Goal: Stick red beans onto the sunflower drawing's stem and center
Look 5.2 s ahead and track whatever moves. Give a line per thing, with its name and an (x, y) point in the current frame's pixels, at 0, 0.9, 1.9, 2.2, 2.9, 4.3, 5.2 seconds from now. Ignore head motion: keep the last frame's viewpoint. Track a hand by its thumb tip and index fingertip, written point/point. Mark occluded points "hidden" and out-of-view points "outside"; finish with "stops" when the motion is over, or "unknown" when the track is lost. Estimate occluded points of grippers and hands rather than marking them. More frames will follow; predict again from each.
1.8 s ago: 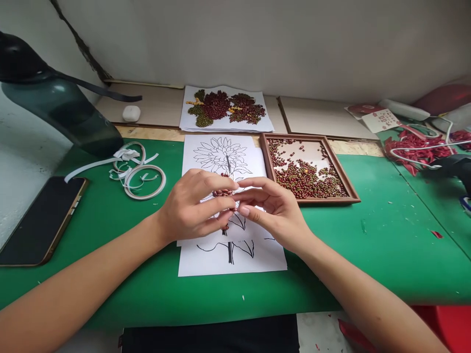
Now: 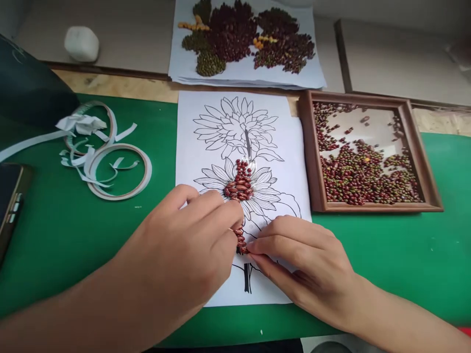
left hand: (235, 243)/(227, 255) (230, 239)/(225, 233) (238, 238)/(224, 235) (245, 256)/(251, 256) (252, 271)/(254, 266) (253, 262)/(246, 254) (254, 263)/(251, 252)
right hand: (256, 254)/(252, 257) (256, 249)/(249, 255) (263, 249)/(265, 260) (457, 124)/(450, 132) (379, 146)/(369, 143) (381, 158)/(363, 150) (412, 146)/(466, 95)

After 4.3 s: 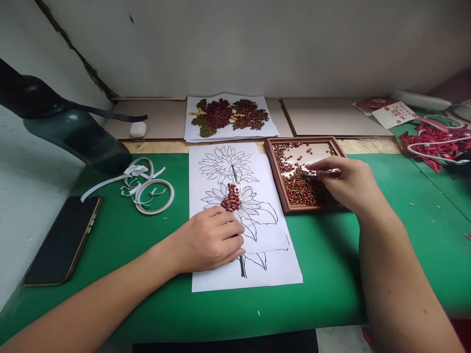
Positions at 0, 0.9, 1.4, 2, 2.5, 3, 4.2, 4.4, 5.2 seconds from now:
left hand: (243, 247)/(238, 243) (243, 246)/(242, 241) (243, 245)/(242, 241) (242, 253)/(229, 252) (241, 249)/(233, 247) (239, 245)/(236, 244) (241, 230)/(240, 209) (242, 228)/(241, 206) (239, 222)/(238, 203)
right hand: (317, 174)/(307, 170) (320, 165)/(333, 140) (311, 171)/(309, 158) (308, 174)/(306, 175) (313, 169)/(312, 171) (299, 169)/(299, 174) (243, 179)/(241, 184) stops

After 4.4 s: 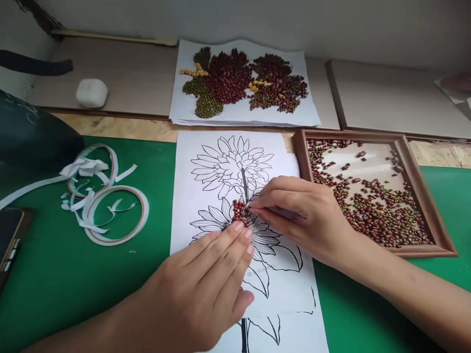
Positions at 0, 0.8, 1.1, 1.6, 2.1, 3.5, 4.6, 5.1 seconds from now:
left hand: (249, 289)/(251, 248) (246, 281)/(247, 243) (252, 287)/(249, 243) (238, 265)/(244, 235) (224, 240)/(238, 214) (232, 237)/(239, 214) (236, 246)/(242, 208) outside
right hand: (255, 205)/(253, 215) (255, 205)/(254, 214) (254, 203)/(253, 211) (254, 207)/(246, 208) (256, 205)/(247, 208) (266, 202)/(250, 204) (359, 167)/(342, 163) (355, 165)/(339, 161)

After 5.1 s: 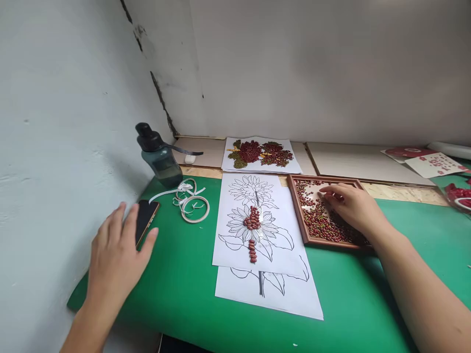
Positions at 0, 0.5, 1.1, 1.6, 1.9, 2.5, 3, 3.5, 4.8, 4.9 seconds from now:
white paper with sunflower drawing and red beans: (253, 217) (253, 217) (253, 217) (253, 217) (253, 217) (253, 217) (253, 217) (253, 217) (257, 228) (257, 228)
left hand: (164, 226)/(155, 201) (235, 252)/(244, 230) (255, 258)/(267, 220) (256, 262)/(266, 228) (257, 262)/(265, 229) (256, 258)/(261, 241) (257, 254)/(255, 245) (254, 240)/(258, 229) stops
right hand: (324, 194)/(320, 194) (326, 205)/(325, 197) (328, 201)/(324, 202) (326, 196)/(320, 184) (328, 200)/(314, 185) (318, 201)/(308, 195) (315, 204)/(309, 205) (316, 203)/(313, 208) (265, 222)/(263, 224) (264, 221)/(262, 223)

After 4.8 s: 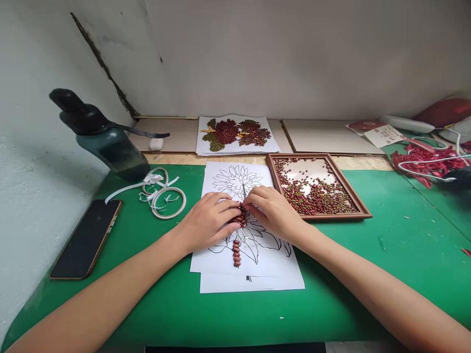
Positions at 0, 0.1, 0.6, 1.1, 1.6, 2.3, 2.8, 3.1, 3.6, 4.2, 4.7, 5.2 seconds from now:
left hand: (239, 224)/(241, 214) (239, 224)/(241, 214) (237, 224)/(241, 214) (238, 225)/(243, 213) (237, 236)/(245, 223) (244, 264)/(243, 246) (244, 265)/(237, 257) (243, 264)/(240, 256) (243, 264)/(241, 246) (242, 249)/(246, 238) (241, 245)/(245, 237) (241, 242)/(247, 233)
right hand: (247, 206)/(245, 208) (247, 205)/(244, 207) (254, 206)/(242, 206) (256, 206)/(242, 205) (302, 194)/(299, 186) (309, 187)/(301, 192) (315, 182)/(299, 183) (308, 181)/(295, 180) (312, 182)/(293, 179) (296, 194)/(293, 191) (302, 191)/(299, 194) (307, 180)/(297, 183)

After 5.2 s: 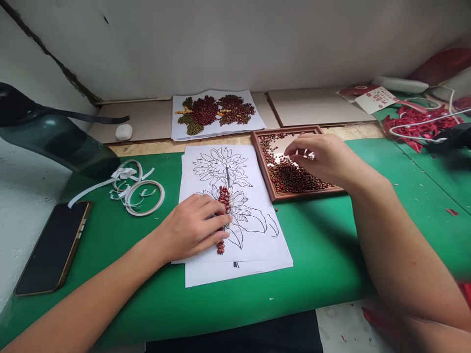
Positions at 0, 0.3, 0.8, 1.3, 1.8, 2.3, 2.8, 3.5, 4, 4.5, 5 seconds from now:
red bean: hidden hidden (275, 152) (253, 174) (230, 196) (228, 197) (229, 195) hidden hidden hidden hidden
left hand: (225, 229)/(231, 220) (222, 219)/(230, 203) (223, 218)/(230, 201) (223, 221)/(230, 204) (223, 219)/(228, 201) (223, 219)/(228, 201) (223, 218)/(227, 199) (222, 217)/(228, 198) (227, 220)/(231, 198) (230, 237)/(240, 203) (227, 229)/(233, 209)
right hand: (294, 155)/(284, 160) (290, 155)/(279, 155) (287, 158)/(274, 158) (246, 190)/(242, 195) (237, 195)/(232, 198) (238, 196)/(228, 199) (240, 196)/(229, 198) (239, 200)/(234, 201) (282, 152)/(269, 153) (285, 161)/(278, 161) (290, 159)/(284, 162)

